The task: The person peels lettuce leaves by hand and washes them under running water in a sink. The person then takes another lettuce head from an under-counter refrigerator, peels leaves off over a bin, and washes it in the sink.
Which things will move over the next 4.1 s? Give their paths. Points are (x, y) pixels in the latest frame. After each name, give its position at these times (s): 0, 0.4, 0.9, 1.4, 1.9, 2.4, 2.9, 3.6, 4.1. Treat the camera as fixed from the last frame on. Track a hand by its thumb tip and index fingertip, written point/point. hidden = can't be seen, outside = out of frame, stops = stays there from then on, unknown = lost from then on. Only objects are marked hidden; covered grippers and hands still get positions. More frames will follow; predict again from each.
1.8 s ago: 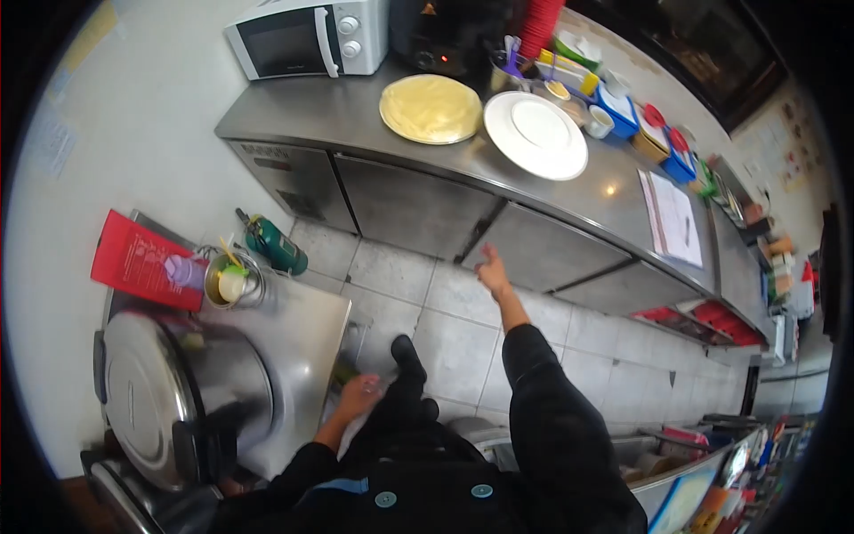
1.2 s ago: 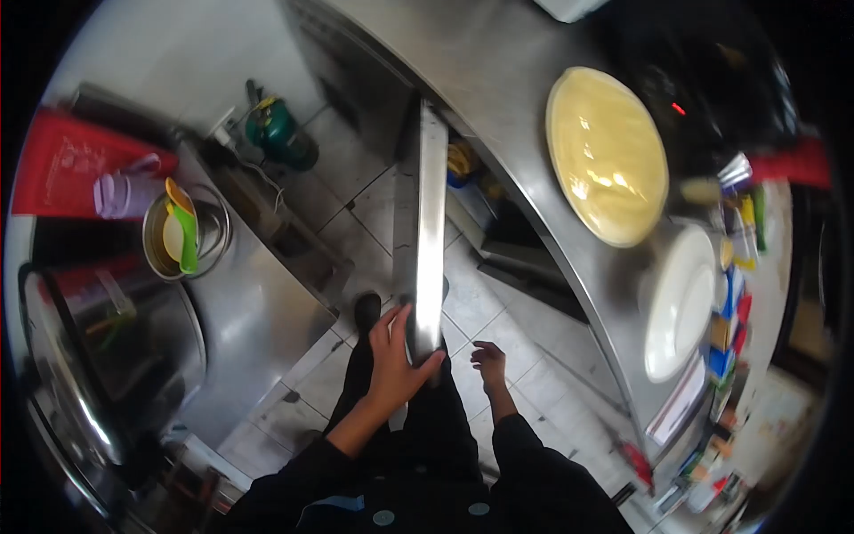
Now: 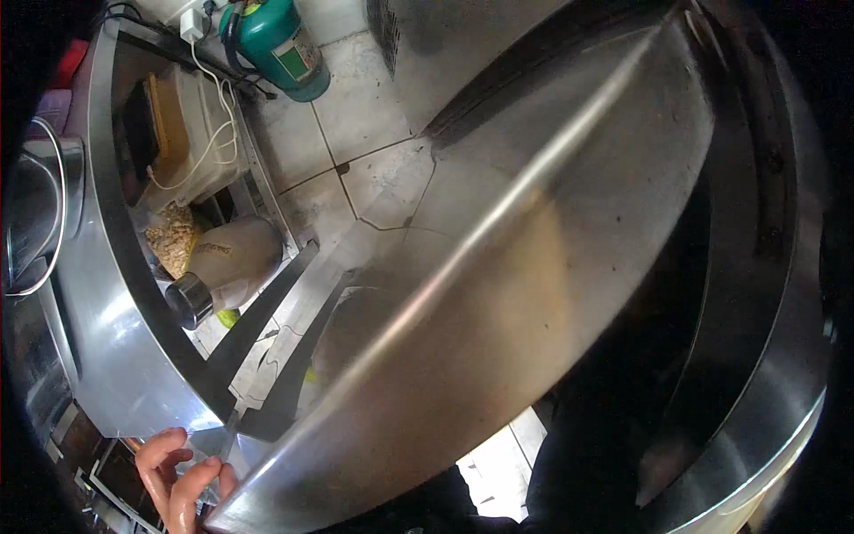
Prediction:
stainless steel refrigerator door: (487, 274) (504, 250) (425, 311) (452, 302) (445, 347) (451, 399) (351, 483) (308, 533) outside
head of iceberg lettuce: hidden hidden hidden hidden hidden hidden (561, 279) (573, 297) (520, 417)
left hand: (246, 506)/(209, 462) (244, 506)/(203, 450) (260, 517)/(207, 455) (265, 528)/(211, 460) (284, 533)/(222, 462) outside/(239, 468) (293, 531)/(239, 472) outside/(247, 475) outside/(286, 523)
right hand: (536, 206)/(537, 203) (530, 186)/(532, 183) (539, 206)/(540, 202) (533, 200)/(534, 196) (531, 204)/(532, 201) (526, 213)/(528, 208) (570, 226)/(570, 221) (610, 228)/(609, 224) (507, 429)/(553, 404)

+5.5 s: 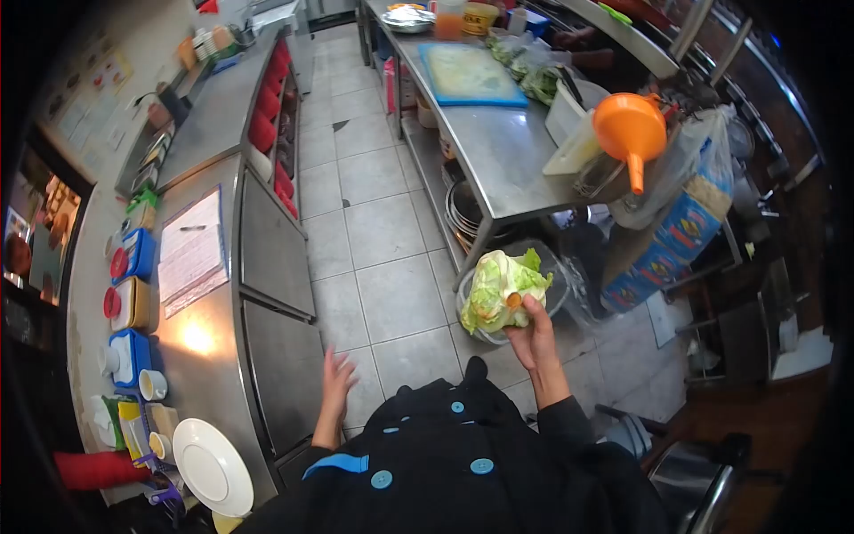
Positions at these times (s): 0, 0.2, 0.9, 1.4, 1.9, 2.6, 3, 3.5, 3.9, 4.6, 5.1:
head of iceberg lettuce: (504, 291) (568, 293) (592, 262) (568, 258) (539, 237) (540, 244) (529, 244) (531, 234) (553, 240) (556, 234) (581, 233)
left hand: (350, 367)/(333, 350) (518, 320)/(516, 292) (588, 268)/(588, 246) (556, 261)/(563, 233) (535, 225)/(529, 221) (528, 224)/(532, 225) (505, 225)/(528, 232) (508, 215)/(529, 222) (536, 222)/(546, 232) (541, 220)/(544, 225) (573, 240)/(555, 213)
right hand: (528, 295)/(513, 275) (560, 319)/(591, 275) (605, 280)/(604, 253) (577, 269)/(582, 251) (599, 264)/(599, 253) (583, 261)/(583, 251) (581, 262)/(582, 252) (583, 257)/(586, 252) (572, 262)/(578, 251) (563, 263)/(566, 251) (587, 259)/(601, 232)

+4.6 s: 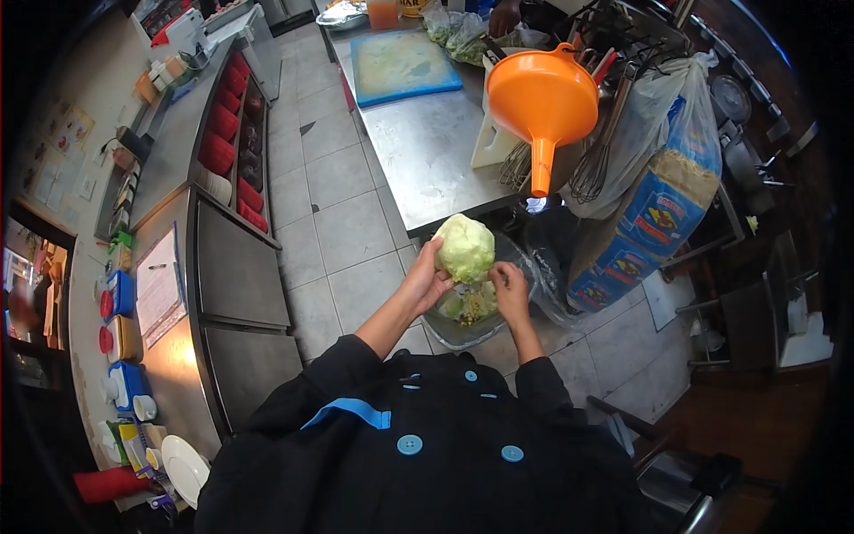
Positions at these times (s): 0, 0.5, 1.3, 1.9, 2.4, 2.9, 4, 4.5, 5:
head of iceberg lettuce: (464, 248) (479, 252) (465, 291) (499, 269) (495, 283) (484, 299) (524, 281) (555, 290) (575, 290)
long pale lettuce leaf: hidden hidden hidden hidden hidden hidden (480, 289) (470, 261) (472, 264)
left hand: (438, 235)/(453, 236) (458, 266)/(449, 228) (448, 325)/(464, 258) (478, 299)/(487, 270) (446, 252)/(450, 247) (465, 246)/(463, 241) (488, 279)/(485, 271) (454, 252)/(462, 248) (460, 270)/(475, 251)
right hand: (489, 274)/(494, 260) (487, 284)/(512, 245) (487, 316)/(500, 253) (492, 308)/(527, 258) (502, 318)/(521, 268) (493, 330)/(507, 281) (518, 310)/(551, 276) (575, 307)/(564, 272) (589, 316)/(580, 273)

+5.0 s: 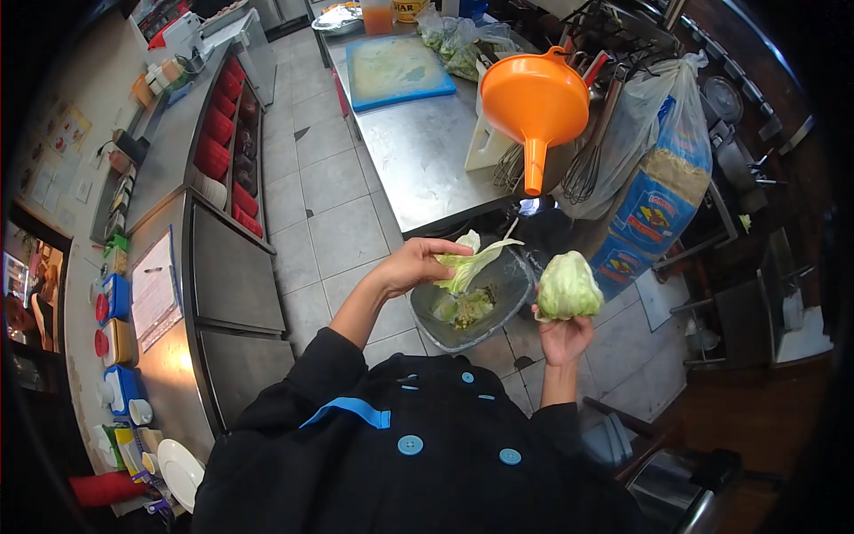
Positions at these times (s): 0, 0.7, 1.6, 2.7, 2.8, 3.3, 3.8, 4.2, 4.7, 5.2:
head of iceberg lettuce: (568, 287) (551, 287) (523, 268) (533, 271) (543, 271) (539, 279) (531, 271) (530, 270) (532, 285) (524, 271)
long pale lettuce leaf: (467, 263) (484, 280) (472, 318) stops
left hand: (455, 269)/(469, 251) (469, 279)/(477, 262) (508, 287)/(504, 234) (506, 290)/(501, 284) (501, 287)/(497, 282) (494, 269)/(503, 239) (517, 278)/(515, 249) (506, 273)/(509, 241) (493, 240)/(496, 239) (506, 251)/(504, 237)
right hand: (583, 312)/(573, 270) (567, 311)/(548, 267) (531, 279)/(537, 261) (530, 276)/(550, 276) (538, 277)/(556, 277) (539, 282)/(553, 279) (525, 279)/(544, 276) (523, 280)/(547, 273) (540, 297)/(545, 274) (512, 291)/(541, 271)

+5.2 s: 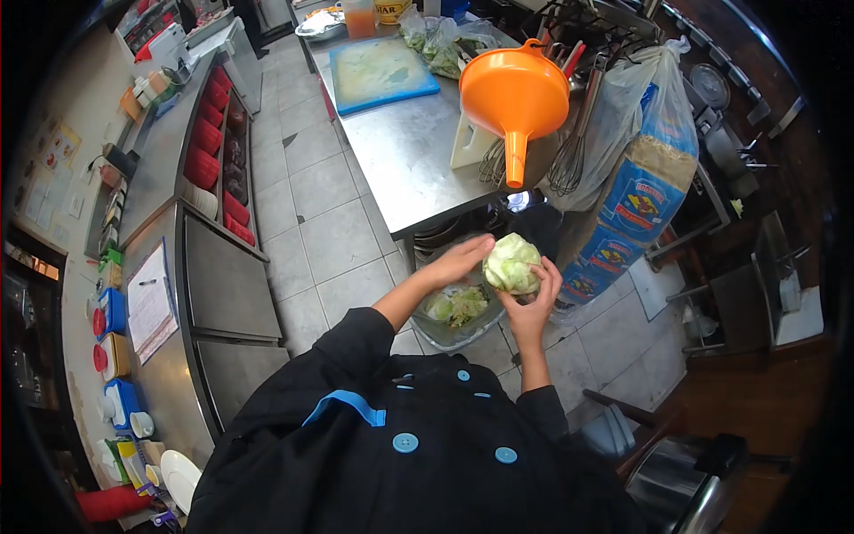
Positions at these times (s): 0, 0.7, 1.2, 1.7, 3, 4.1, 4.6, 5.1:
head of iceberg lettuce: (512, 264) (481, 258) (474, 273) (465, 270) (495, 269) (486, 283) (490, 281) (491, 272)
left hand: (494, 245)/(491, 232) (470, 243)/(477, 233) (467, 265)/(469, 239) (471, 286)/(463, 237) (455, 257)/(462, 239) (469, 281)/(482, 241) (479, 270)/(480, 250) (480, 251)/(476, 242)
right hand: (502, 285)/(529, 263) (507, 275)/(513, 263) (534, 274)/(526, 274) (495, 288)/(500, 277) (488, 287)/(525, 246) (500, 304)/(509, 265) (494, 303)/(505, 263) (496, 295)/(495, 269)

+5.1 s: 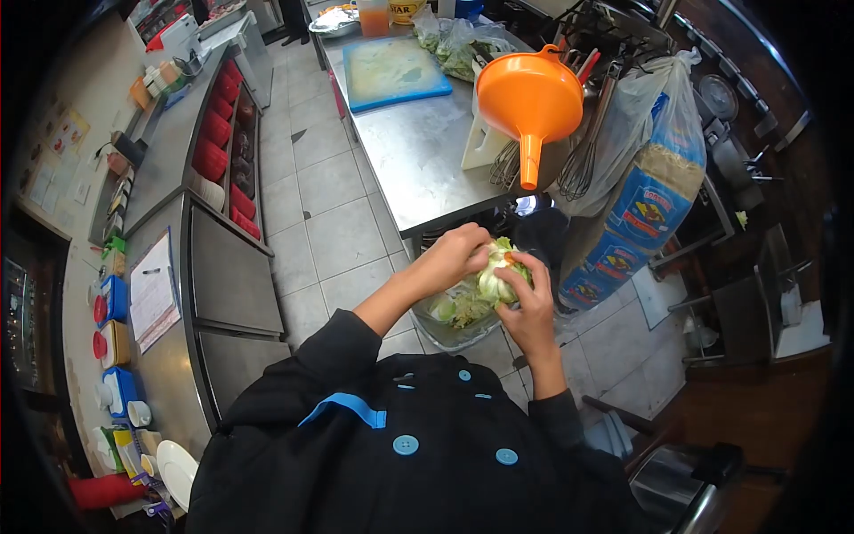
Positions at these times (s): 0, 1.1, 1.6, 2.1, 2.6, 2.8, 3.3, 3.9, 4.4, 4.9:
head of iceberg lettuce: (502, 272) (545, 259) (559, 283) (516, 269) (471, 247) (513, 270) (666, 335) (750, 302) (774, 281) (772, 255)
torn pale lettuce leaf: hidden (470, 263) (472, 305) (472, 305) (472, 305) (472, 305) (472, 305) hidden hidden hidden
left hand: (491, 251)/(487, 242) (465, 242)/(460, 213) (504, 278)/(498, 222) (509, 249)/(514, 256) (470, 230)/(481, 240) (501, 242)/(524, 266) (663, 305)/(675, 339) (748, 290)/(744, 303) (778, 281)/(774, 274) (775, 266)/(771, 250)
right hand: (506, 296)/(505, 269) (560, 272)/(545, 256) (568, 295)/(549, 279) (549, 283)/(537, 292) (537, 295)/(539, 303) (559, 338)/(564, 332) (674, 372)/(674, 369) (752, 313)/(757, 314) (771, 293)/(776, 291) (771, 263)/(774, 261)

